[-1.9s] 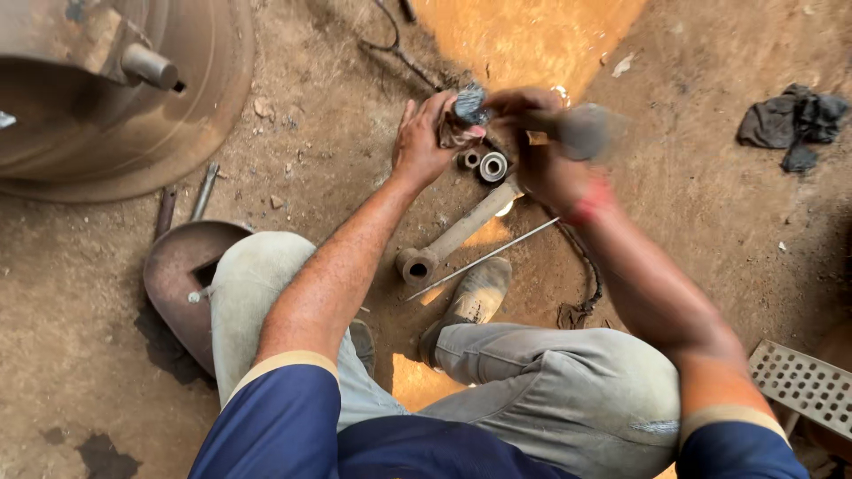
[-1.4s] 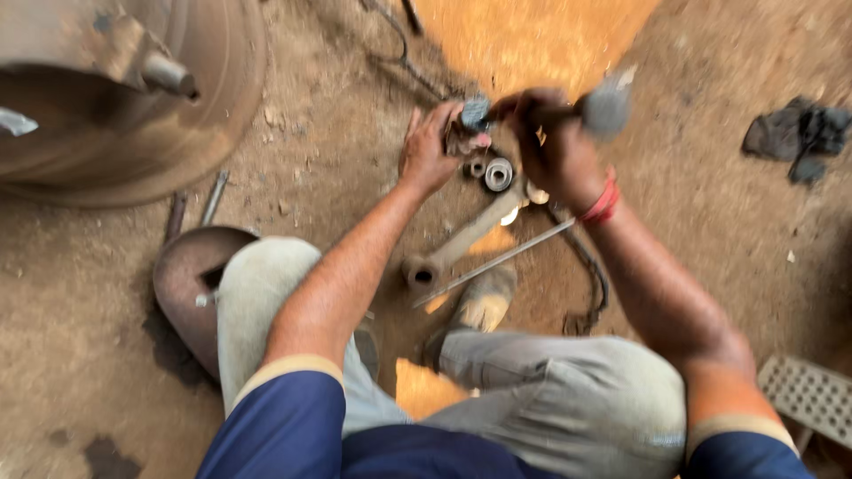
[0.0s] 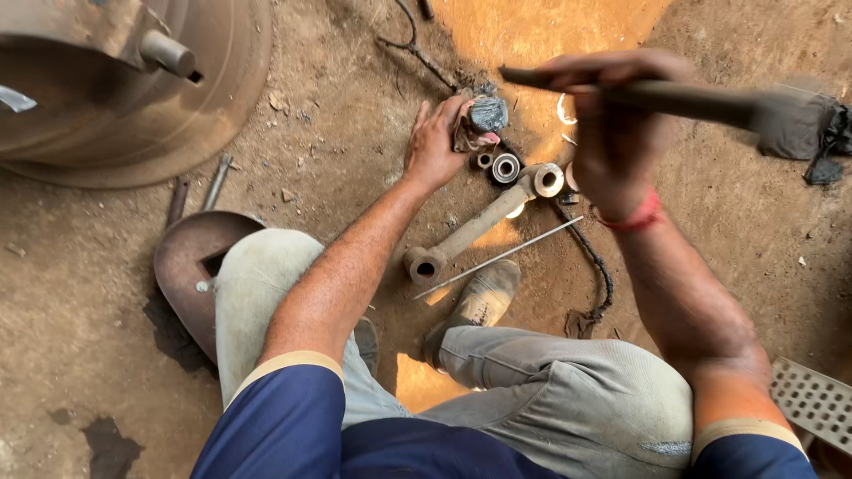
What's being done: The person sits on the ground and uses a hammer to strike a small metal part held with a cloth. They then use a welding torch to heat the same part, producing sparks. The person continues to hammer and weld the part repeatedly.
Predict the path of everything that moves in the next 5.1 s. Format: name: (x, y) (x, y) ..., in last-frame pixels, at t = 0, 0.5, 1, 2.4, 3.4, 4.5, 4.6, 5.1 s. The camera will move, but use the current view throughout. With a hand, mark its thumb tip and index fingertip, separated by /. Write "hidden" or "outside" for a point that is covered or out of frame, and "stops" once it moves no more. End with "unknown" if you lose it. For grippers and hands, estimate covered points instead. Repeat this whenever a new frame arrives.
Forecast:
long steel bolt with chisel tip: (666, 97) (640, 129) (581, 107) (616, 84) (603, 107) (582, 122) (588, 105) (656, 130)
metal link arm with welded end: (483, 120) (481, 118) (478, 118) (471, 120) (464, 122) (471, 124) (470, 122) (473, 128)
left hand: (489, 145)/(468, 90) (489, 141)/(467, 92) (487, 144)/(464, 90) (482, 146)/(457, 95) (476, 144)/(448, 99) (480, 144)/(457, 99) stops
right hand: (570, 93)/(599, 82) (546, 109)/(547, 98) (525, 114)/(549, 100) (542, 84)/(565, 77) (538, 87)/(545, 79) (538, 99)/(558, 97) (532, 95)/(562, 86) (578, 106)/(607, 100)

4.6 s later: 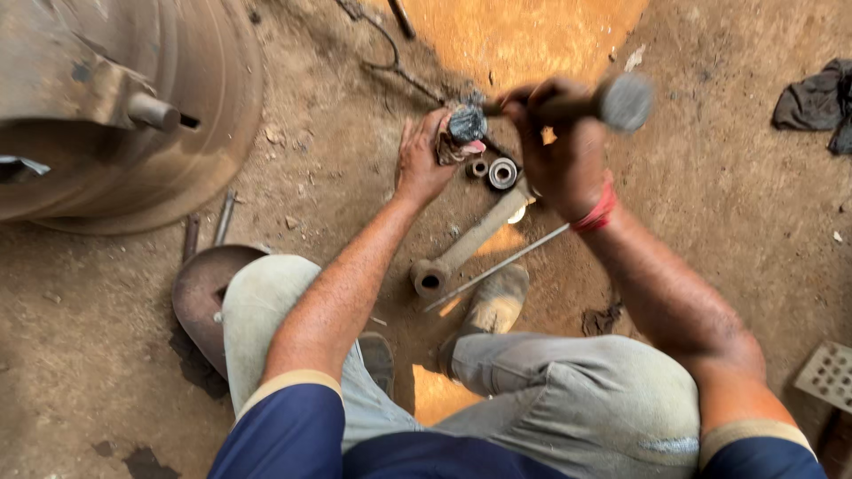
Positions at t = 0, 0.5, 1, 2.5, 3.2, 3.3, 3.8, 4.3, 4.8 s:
long steel bolt with chisel tip: (566, 106) (637, 125) (560, 142) (571, 155) (653, 138) (547, 123) (552, 113) (574, 152) (570, 97)
right hand: (510, 102)/(537, 91) (556, 109)/(583, 100) (517, 134)/(530, 128) (507, 140)/(517, 135) (516, 129)/(498, 127) (518, 125)/(504, 125) (505, 131)/(513, 120) (509, 123)/(524, 128) (502, 99)/(524, 83)

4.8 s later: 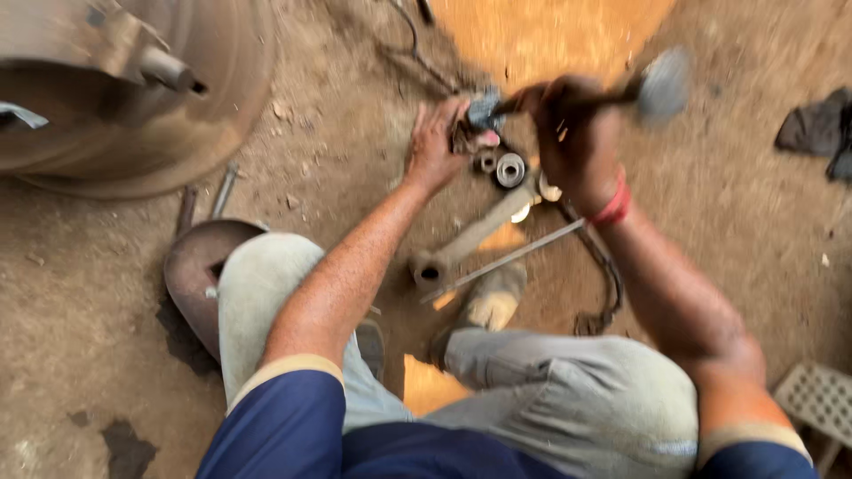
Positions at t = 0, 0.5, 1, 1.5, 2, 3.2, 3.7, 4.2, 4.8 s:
long steel bolt with chisel tip: (592, 97) (596, 78) (642, 126) (606, 97) (658, 93) (595, 122) (627, 148) (579, 153) (618, 86)
metal link arm with welded end: (479, 118) (478, 123) (483, 118) (479, 117) (477, 122) (450, 110) (427, 135) (425, 77) (440, 78)
dirty pinkish cloth: (474, 138) (471, 143) (474, 138) (472, 139) (468, 141) (442, 129) (423, 145) (414, 123) (441, 150)
left hand: (488, 143)/(464, 91) (489, 146)/(466, 98) (486, 144)/(464, 93) (489, 149)/(465, 92) (488, 150)/(461, 96) (466, 137)/(440, 98) (434, 159)/(428, 116) (421, 143)/(415, 112) (446, 169)/(437, 117)
right hand: (523, 94)/(548, 79) (541, 93)/(564, 72) (553, 108)/(559, 101) (547, 91)/(575, 79) (588, 95)/(608, 85) (578, 116)/(580, 108) (617, 130)/(619, 119) (564, 155)/(574, 131) (570, 32)/(565, 30)

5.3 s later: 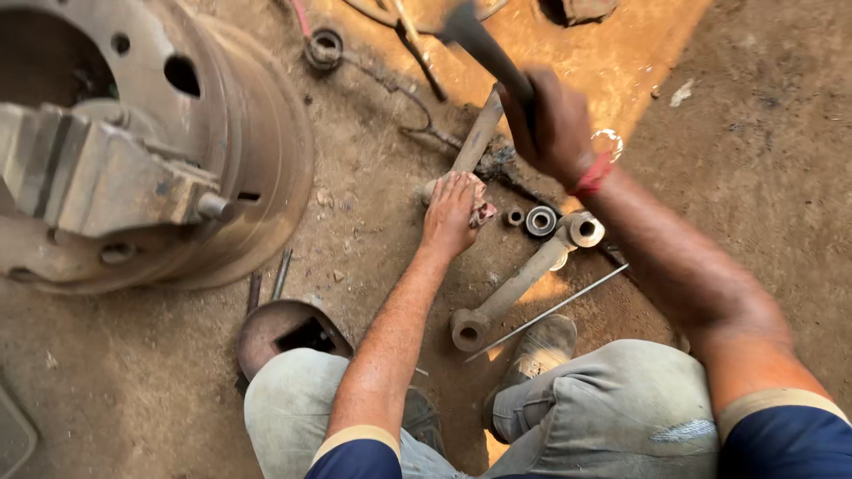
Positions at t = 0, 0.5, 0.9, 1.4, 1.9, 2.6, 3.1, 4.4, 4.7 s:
long steel bolt with chisel tip: (513, 80) (537, 107) (614, 133) (638, 156) (596, 164) (472, 220) (482, 210) (502, 224) (505, 227)
metal link arm with welded end: (477, 144) (475, 141) (475, 137) (455, 145) (434, 187) (435, 202) (446, 185) (434, 177) (419, 166)
dirty pinkish cloth: (477, 208) (442, 158) (485, 133) (476, 143) (440, 199) (441, 221) (455, 209) (443, 197) (422, 184)
left hand: (474, 224)/(471, 182) (473, 149)/(453, 144) (506, 142)/(467, 94) (492, 136)/(466, 119) (447, 201)/(412, 163) (457, 219)/(413, 178) (470, 196)/(436, 168) (443, 185)/(424, 159) (426, 168)/(402, 149)
right hand: (507, 103)/(520, 92) (535, 137)/(543, 146) (600, 149)/(600, 159) (623, 172)/(620, 183) (579, 195)/(586, 203) (479, 245)/(488, 242) (490, 235)/(496, 237) (501, 243)/(512, 248) (504, 246)/(518, 250)

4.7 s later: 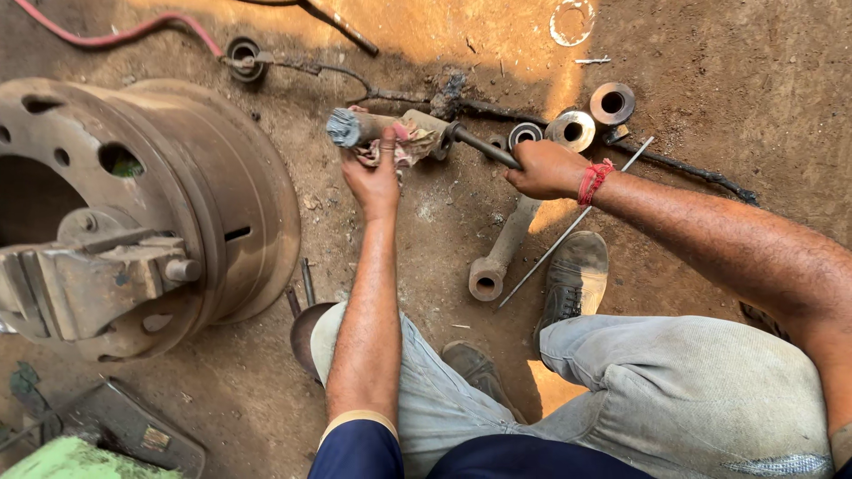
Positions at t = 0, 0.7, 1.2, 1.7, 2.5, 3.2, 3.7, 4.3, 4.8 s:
long steel bolt with chisel tip: (501, 156) (500, 162) (499, 162) (499, 165) (473, 202) (447, 255) (438, 265) (432, 292) (432, 292)
metal link arm with welded end: (386, 130) (409, 142) (416, 134) (416, 132) (426, 124) (420, 128) (407, 131) (435, 132) (429, 114)
dirty pinkish cloth: (397, 148) (433, 158) (441, 145) (441, 144) (451, 136) (446, 140) (432, 144) (454, 124) (452, 131)
left hand: (391, 131)/(364, 120) (456, 163)/(390, 124) (442, 134)/(395, 117) (446, 137)/(401, 109) (455, 135)/(411, 109) (451, 134)/(410, 113) (435, 134)/(395, 116) (459, 116)/(428, 106) (462, 121)/(405, 95)
right hand: (505, 176)/(524, 173) (508, 180)/(527, 183) (512, 177)/(530, 179) (516, 179)/(537, 179) (510, 206)/(521, 202) (473, 279)/(463, 246) (478, 315)/(468, 294) (503, 222)/(501, 218) (512, 228)/(507, 222)

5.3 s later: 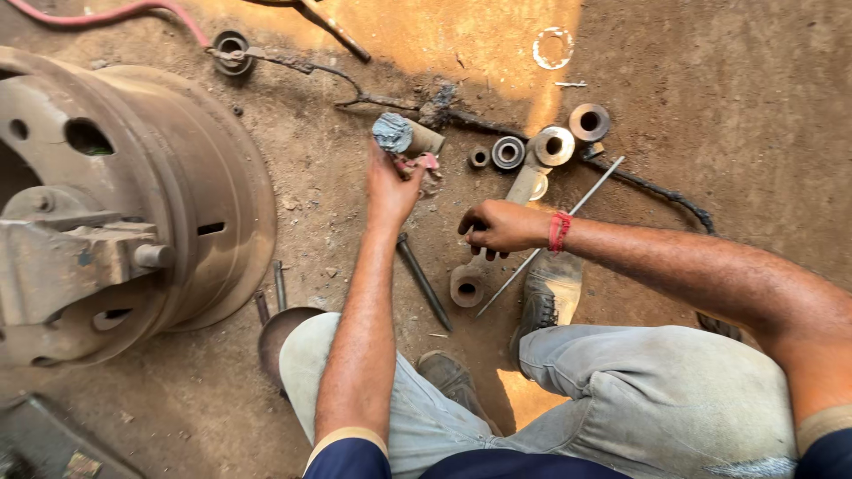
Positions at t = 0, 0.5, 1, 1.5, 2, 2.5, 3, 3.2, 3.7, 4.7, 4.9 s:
metal link arm with welded end: (403, 137) (409, 131) (410, 135) (399, 134) (412, 127) (412, 122) (415, 131) stops
dirty pinkish cloth: (419, 164) (431, 151) (433, 156) (433, 151) (437, 140) (435, 143) (403, 153) (390, 178) (506, 262) (142, 193) (151, 186)
left hand: (426, 161)/(387, 135) (436, 148)/(398, 123) (436, 166)/(379, 111) (438, 159)/(385, 127) (436, 138)/(406, 126) (442, 150)/(397, 115) (412, 177)/(381, 128) (395, 184)/(380, 143) (505, 214)/(513, 203) (88, 128)/(58, 126) (121, 138)/(78, 134)
right hand: (468, 239)/(463, 234) (477, 238)/(471, 231) (478, 236)/(470, 224) (482, 237)/(474, 226) (482, 238)/(472, 225) (483, 236)/(474, 223) (481, 234)/(473, 221) (485, 232)/(477, 221) (542, 189)/(541, 177) (528, 257)/(518, 225) (517, 261)/(509, 234)

